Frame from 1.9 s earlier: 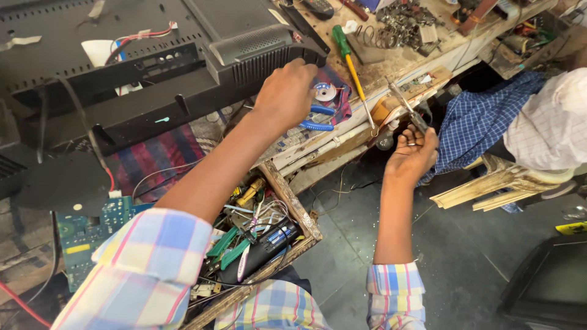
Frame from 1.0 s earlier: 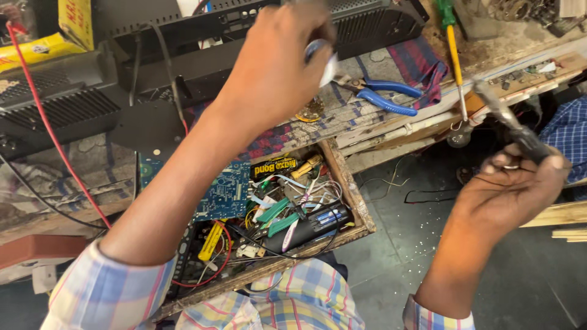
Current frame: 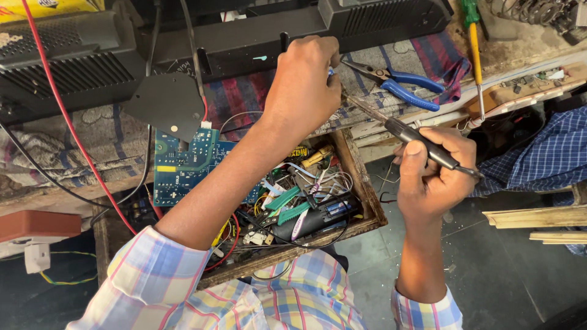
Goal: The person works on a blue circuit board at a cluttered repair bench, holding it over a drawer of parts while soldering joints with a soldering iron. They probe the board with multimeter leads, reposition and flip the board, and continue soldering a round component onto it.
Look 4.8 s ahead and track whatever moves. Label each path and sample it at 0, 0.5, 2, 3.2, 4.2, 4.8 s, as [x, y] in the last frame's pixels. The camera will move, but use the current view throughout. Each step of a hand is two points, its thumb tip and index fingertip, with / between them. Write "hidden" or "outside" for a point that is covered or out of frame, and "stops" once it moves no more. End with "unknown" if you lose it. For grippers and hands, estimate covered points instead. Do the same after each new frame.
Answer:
black-handled soldering iron: [406, 134] [408, 126] [306, 217] [276, 211] [275, 210] [275, 217]
small white and blue spool: [330, 72] [329, 73] [197, 209] [199, 201] stops
left hand: [331, 76]/[330, 66] [329, 77]/[327, 67] [193, 209]/[178, 198] [193, 198]/[185, 195] stops
right hand: [413, 144]/[428, 138] [422, 133]/[432, 132] [326, 236]/[343, 208] [288, 228]/[303, 205] [290, 226]/[303, 205] [286, 232]/[292, 217]

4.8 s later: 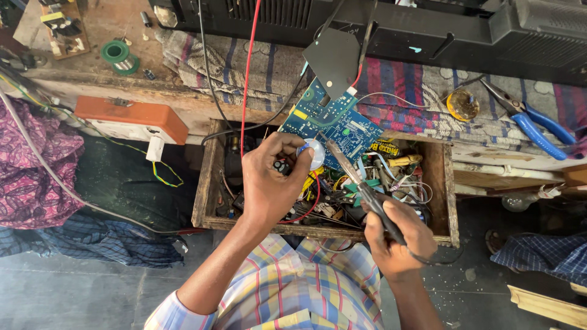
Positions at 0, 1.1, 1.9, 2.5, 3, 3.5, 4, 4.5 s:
black-handled soldering iron: [370, 196] [370, 193] [368, 191] [370, 193] [372, 193] [373, 193] [380, 197] [389, 183]
small white and blue spool: [311, 154] [309, 153] [306, 150] [306, 150] [305, 146] [305, 149] [300, 151] [136, 279]
left hand: [309, 151]/[302, 146] [307, 149]/[299, 144] [304, 146]/[297, 142] [304, 148]/[293, 132] [301, 147]/[297, 141] [307, 150]/[300, 134] [301, 148]/[292, 131] [138, 282]/[136, 270]
right hand: [373, 214]/[390, 202] [376, 212]/[386, 195] [375, 211]/[384, 194] [377, 210]/[386, 192] [379, 210]/[387, 192] [382, 210]/[389, 192] [386, 216]/[396, 193] [378, 194]/[392, 194]

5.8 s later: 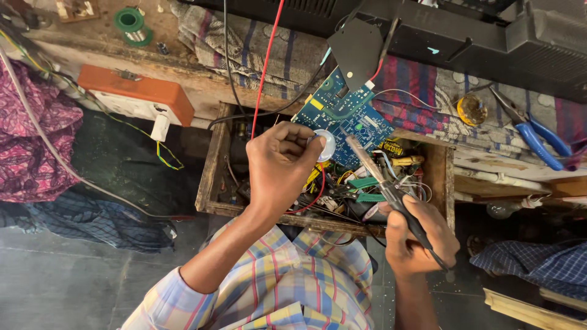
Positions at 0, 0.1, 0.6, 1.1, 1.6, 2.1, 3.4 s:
black-handled soldering iron: [393, 195] [388, 195] [385, 189] [383, 188] [380, 188] [381, 186] [386, 186]
right hand: [396, 212]/[411, 196] [393, 209]/[407, 195] [388, 205]/[400, 191] [386, 204]/[398, 190] [383, 203]/[396, 189] [386, 203]/[398, 187] [393, 201]/[402, 184]

